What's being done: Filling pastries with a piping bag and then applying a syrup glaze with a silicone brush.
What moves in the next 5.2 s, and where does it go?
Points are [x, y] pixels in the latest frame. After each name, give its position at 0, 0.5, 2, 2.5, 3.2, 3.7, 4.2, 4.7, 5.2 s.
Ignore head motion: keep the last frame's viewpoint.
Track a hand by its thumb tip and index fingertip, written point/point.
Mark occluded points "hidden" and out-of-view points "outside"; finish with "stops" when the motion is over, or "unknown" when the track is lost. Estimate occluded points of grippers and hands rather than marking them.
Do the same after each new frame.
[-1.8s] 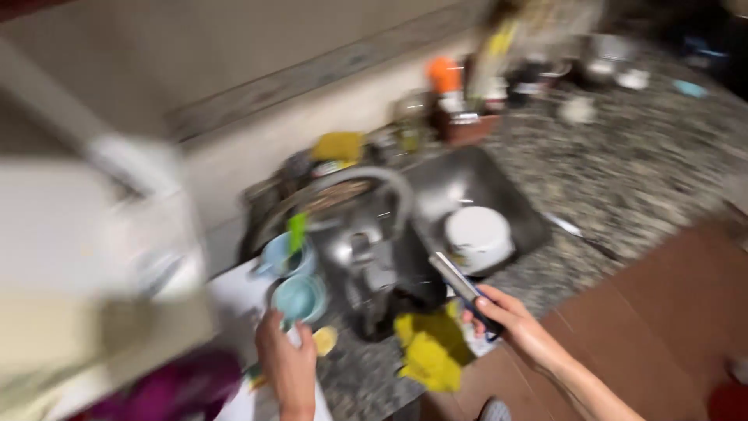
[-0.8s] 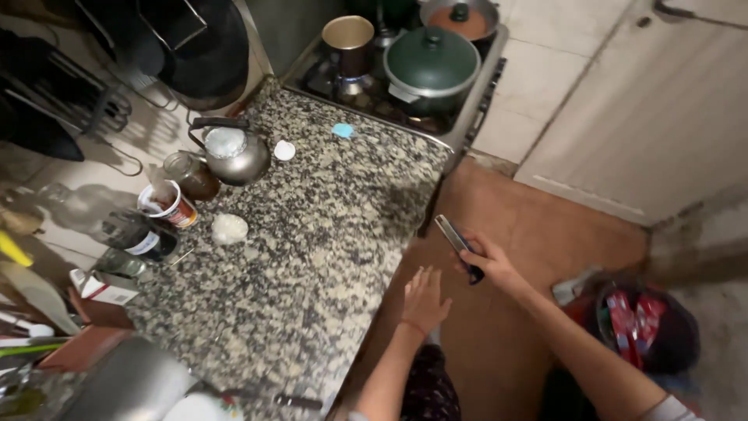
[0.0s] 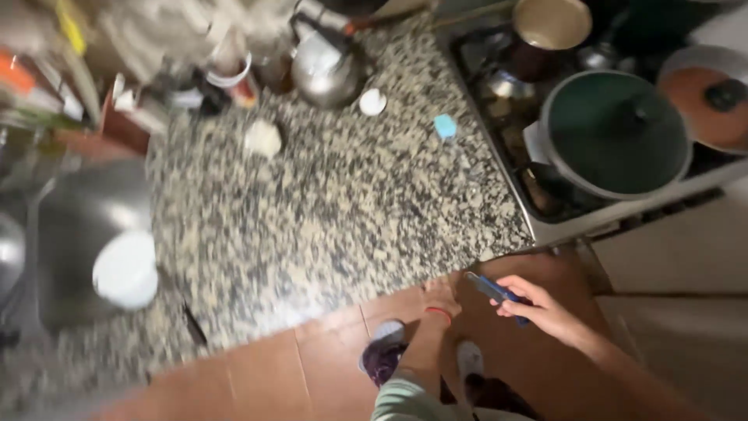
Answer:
light blue silicone brush: [449, 136] [449, 136] [450, 141] [442, 138] outside [572, 4] [569, 13] [558, 19] [562, 1]
left hand: [461, 308]/[443, 275] [479, 306]/[449, 281] [453, 278]/[438, 261] [432, 304]/[436, 289] [476, 157]/[476, 148] [493, 79]/[480, 59] [503, 81]/[491, 74] [502, 86]/[492, 76] [508, 81]/[494, 76]
right hand: [509, 307]/[498, 291] [505, 300]/[491, 283] [470, 166]/[470, 157] [451, 171]/[462, 171] outside outside [570, 3]/[562, 6] [562, 13]/[555, 13] outside

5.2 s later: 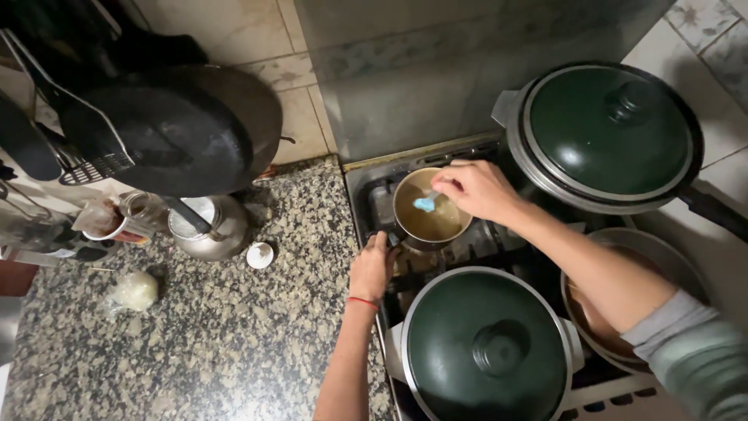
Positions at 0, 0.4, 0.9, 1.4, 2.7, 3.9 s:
light blue silicone brush: [429, 201] [431, 217] [433, 211] [440, 204] [433, 201] [427, 201]
right hand: [436, 189]/[435, 187] [435, 205]/[435, 202] [436, 197]/[435, 193] [445, 186]/[445, 183] [435, 181]/[436, 180] [438, 188]/[436, 185]

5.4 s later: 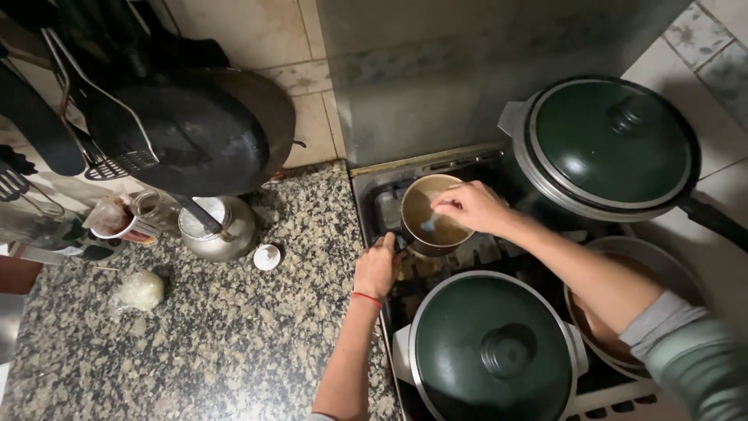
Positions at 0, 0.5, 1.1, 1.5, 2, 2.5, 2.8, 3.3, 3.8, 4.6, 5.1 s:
light blue silicone brush: [431, 221] [425, 206] [421, 217] [432, 219] [437, 221] [436, 213] [444, 205] [442, 219] stops
right hand: [442, 209]/[438, 205] [433, 208]/[430, 200] [435, 210]/[432, 206] [442, 208]/[440, 205] [444, 207]/[443, 204] [439, 198]/[439, 197] [450, 191]/[451, 190] [446, 199]/[448, 200] [447, 205]/[445, 201] [447, 206]/[447, 204] [442, 205]/[441, 202]

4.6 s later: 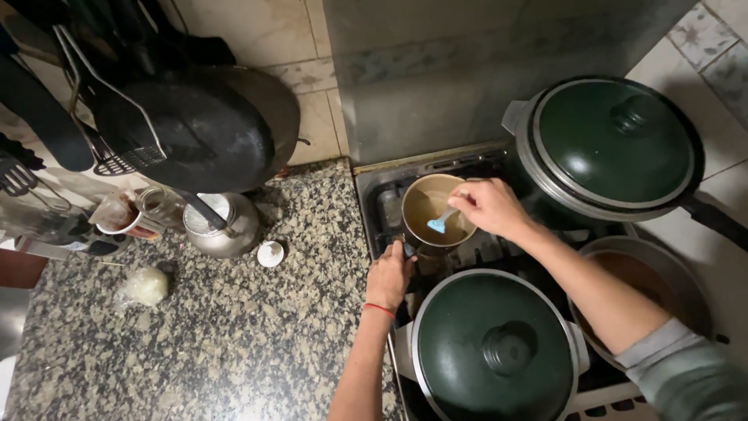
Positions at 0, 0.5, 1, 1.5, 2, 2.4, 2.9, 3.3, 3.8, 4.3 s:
light blue silicone brush: [442, 220] [445, 217] [426, 221] [425, 205] [451, 219] [443, 201] [439, 217] [444, 201] [454, 215] [445, 220]
right hand: [450, 203]/[450, 202] [445, 203]/[444, 200] [436, 212]/[435, 208] [433, 208]/[429, 203] [442, 204]/[441, 202] [449, 185]/[448, 183] [448, 202]/[446, 199] [452, 197]/[452, 193] [454, 203]/[454, 200] [447, 203]/[447, 201]

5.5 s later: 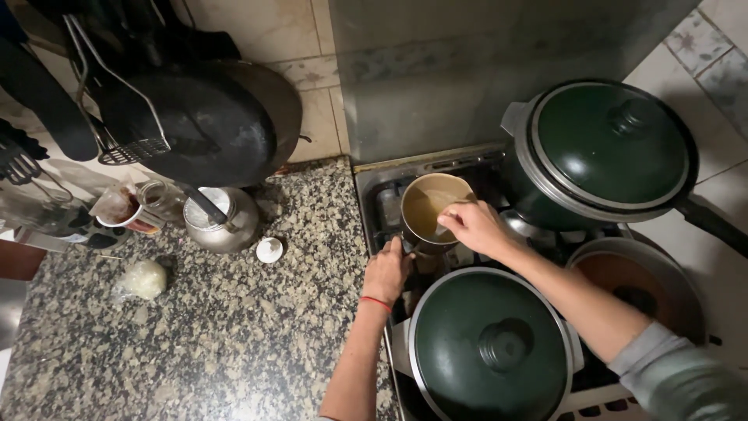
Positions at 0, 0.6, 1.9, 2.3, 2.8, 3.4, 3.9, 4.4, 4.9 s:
light blue silicone brush: [442, 227] [435, 213] [430, 216] [431, 218] [436, 203] [432, 206] [433, 199] [444, 203] [446, 213]
right hand: [441, 218]/[443, 218] [448, 197]/[447, 195] [435, 204]/[436, 203] [434, 203]/[434, 203] [444, 176]/[446, 178] [436, 186]/[440, 185] [435, 177]/[439, 178] [446, 186]/[447, 186] [448, 191]/[449, 190]

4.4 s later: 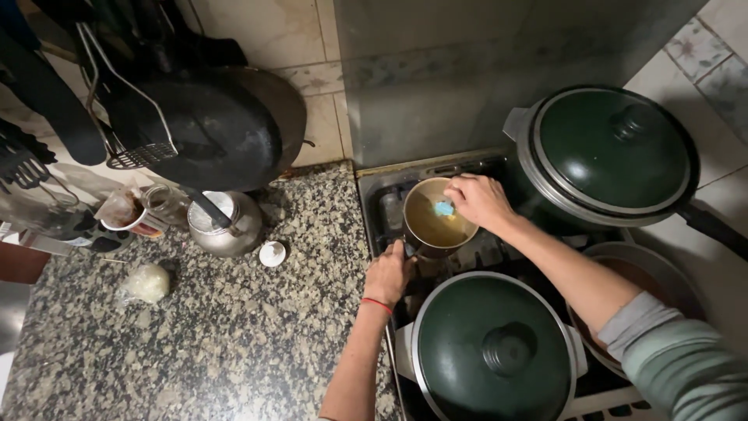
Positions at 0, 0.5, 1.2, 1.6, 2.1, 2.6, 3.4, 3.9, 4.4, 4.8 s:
light blue silicone brush: [446, 207] [448, 217] [455, 222] [461, 214] [447, 209] [450, 210] [456, 209] [438, 213] [431, 229] [427, 221]
right hand: [448, 191]/[449, 190] [451, 196]/[451, 195] [456, 200]/[459, 200] [462, 188]/[468, 188] [450, 188]/[454, 187] [455, 188]/[460, 188] [464, 182]/[468, 186] [442, 196]/[446, 194] [442, 220]/[442, 218] [439, 217]/[437, 212]

